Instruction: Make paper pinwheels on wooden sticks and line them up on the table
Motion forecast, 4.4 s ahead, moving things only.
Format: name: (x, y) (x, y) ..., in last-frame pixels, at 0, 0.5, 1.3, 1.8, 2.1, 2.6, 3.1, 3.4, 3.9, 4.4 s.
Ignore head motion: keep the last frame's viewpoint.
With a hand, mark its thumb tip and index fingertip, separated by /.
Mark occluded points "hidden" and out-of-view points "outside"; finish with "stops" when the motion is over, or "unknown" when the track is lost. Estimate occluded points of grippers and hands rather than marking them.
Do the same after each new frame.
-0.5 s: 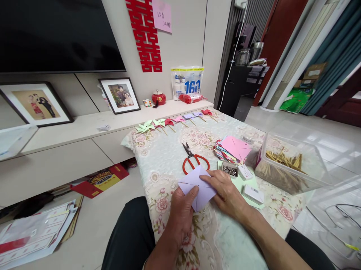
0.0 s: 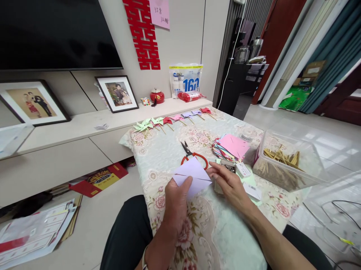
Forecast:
purple pinwheel paper: (192, 178) (201, 180) (204, 165) (199, 167) (199, 167) (201, 167) (198, 168) (200, 167) (202, 167) (203, 168)
left hand: (194, 176)/(189, 170) (203, 177)/(201, 170) (205, 164)/(201, 158) (201, 166)/(197, 159) (202, 167)/(199, 163) (204, 169)/(202, 165) (202, 168)/(198, 164) (203, 168)/(200, 165) (204, 169)/(201, 163) (205, 170)/(201, 166)
right hand: (214, 174)/(208, 164) (209, 181)/(206, 165) (211, 170)/(213, 161) (214, 178)/(206, 177) (209, 181)/(200, 181) (207, 180)/(204, 185) (208, 181)/(201, 180) (206, 182)/(201, 184) (208, 177)/(207, 182) (208, 176)/(211, 182)

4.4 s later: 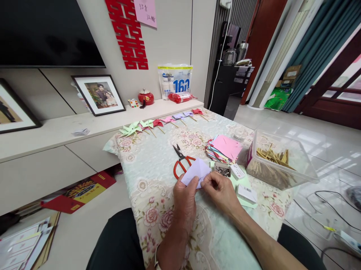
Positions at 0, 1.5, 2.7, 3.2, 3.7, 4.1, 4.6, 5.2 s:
purple pinwheel paper: (197, 173) (202, 184) (205, 183) (194, 180) stops
left hand: (199, 176)/(195, 171) (201, 183)/(198, 178) (209, 183)/(206, 177) (196, 179)/(195, 174) (193, 177)/(192, 175) (195, 181)/(195, 178) (194, 182)/(193, 180) (194, 183)/(193, 181)
right hand: (203, 182)/(206, 188) (206, 182)/(204, 161) (205, 181)/(207, 161) (211, 173)/(212, 161) (203, 186)/(195, 186) (202, 190)/(196, 192) (201, 194)/(192, 195) (199, 197)/(192, 199)

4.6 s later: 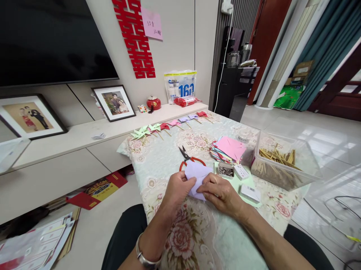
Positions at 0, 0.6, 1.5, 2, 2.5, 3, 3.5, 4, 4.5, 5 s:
purple pinwheel paper: (198, 178) (197, 178) (198, 181) (198, 181) (200, 185) (203, 190) (204, 190) (206, 179) (204, 184) (193, 182)
left hand: (198, 180)/(197, 179) (198, 181)/(197, 179) (202, 185)/(202, 183) (203, 186)/(202, 186) (199, 186)/(199, 184) (200, 195)/(207, 190) (200, 196)/(204, 190) (209, 187)/(206, 180) (204, 185)/(202, 181) (194, 180)/(194, 178)
right hand: (205, 191)/(196, 192) (202, 194)/(196, 195) (200, 192)/(207, 194) (201, 192)/(208, 194) (212, 174)/(213, 176) (203, 194)/(199, 169) (205, 198)/(198, 170) (207, 184)/(208, 161) (204, 184)/(204, 166) (205, 187)/(200, 188)

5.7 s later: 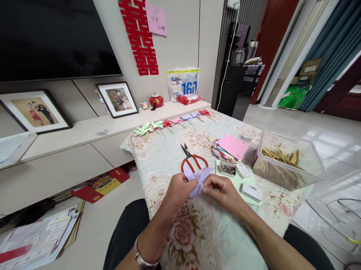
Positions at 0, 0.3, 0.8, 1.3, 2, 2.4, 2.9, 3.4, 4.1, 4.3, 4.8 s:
purple pinwheel paper: (198, 180) (199, 181) (199, 181) (200, 182) (199, 187) (202, 187) (205, 185) (206, 184) (205, 183) (202, 183) (193, 180)
left hand: (199, 181)/(200, 179) (202, 184)/(203, 181) (203, 184)/(202, 183) (203, 186)/(202, 184) (194, 189)/(192, 190) (200, 193)/(198, 193) (200, 189)/(201, 190) (202, 187)/(202, 187) (208, 184)/(206, 180) (204, 183)/(204, 179) (194, 179)/(195, 176)
right hand: (201, 188)/(204, 192) (202, 188)/(206, 192) (202, 188)/(207, 191) (202, 189)/(207, 191) (214, 176)/(212, 160) (205, 192)/(200, 167) (210, 191)/(202, 168) (210, 190)/(204, 167) (207, 185)/(206, 167) (205, 184)/(204, 168) (207, 184)/(200, 183)

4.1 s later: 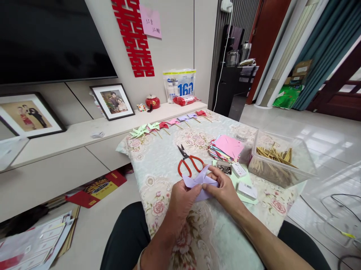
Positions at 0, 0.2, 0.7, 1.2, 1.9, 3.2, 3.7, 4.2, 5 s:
purple pinwheel paper: (201, 184) (198, 183) (189, 181) (188, 183) (191, 186) (193, 191) (193, 191) (193, 192) (190, 184)
left hand: (204, 184)/(203, 180) (200, 184)/(200, 179) (191, 180)/(191, 177) (190, 183)/(191, 180) (194, 188)/(197, 186) (197, 191)/(198, 188) (198, 192)/(198, 190) (196, 193)/(196, 192) (191, 184)/(193, 180)
right hand: (203, 185)/(202, 168) (201, 184)/(200, 169) (203, 184)/(196, 184) (199, 190)/(194, 193) (198, 191)/(200, 194) (201, 192)/(202, 195) (202, 193)/(203, 196) (201, 193)/(202, 196) (210, 181)/(206, 177)

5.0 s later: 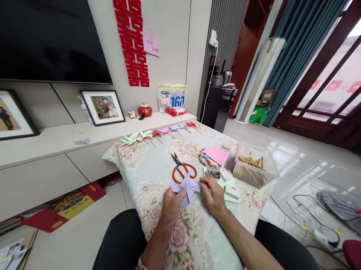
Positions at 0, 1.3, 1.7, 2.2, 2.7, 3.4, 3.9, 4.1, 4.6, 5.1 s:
purple pinwheel paper: (186, 188) (187, 190) (187, 189) (179, 186) (180, 186) stops
small metal thumbtack: hidden hidden hidden (190, 177) (183, 188) (184, 189) (184, 188) (185, 189) (185, 189) hidden
right hand: (204, 185)/(199, 181) (214, 172)/(212, 174) (215, 170)/(213, 174) (192, 176)/(192, 179) (187, 186)/(185, 191) (185, 186)/(185, 189) (187, 185)/(186, 190) (187, 187)/(186, 191) (187, 186)/(186, 191) (186, 186)/(185, 176)

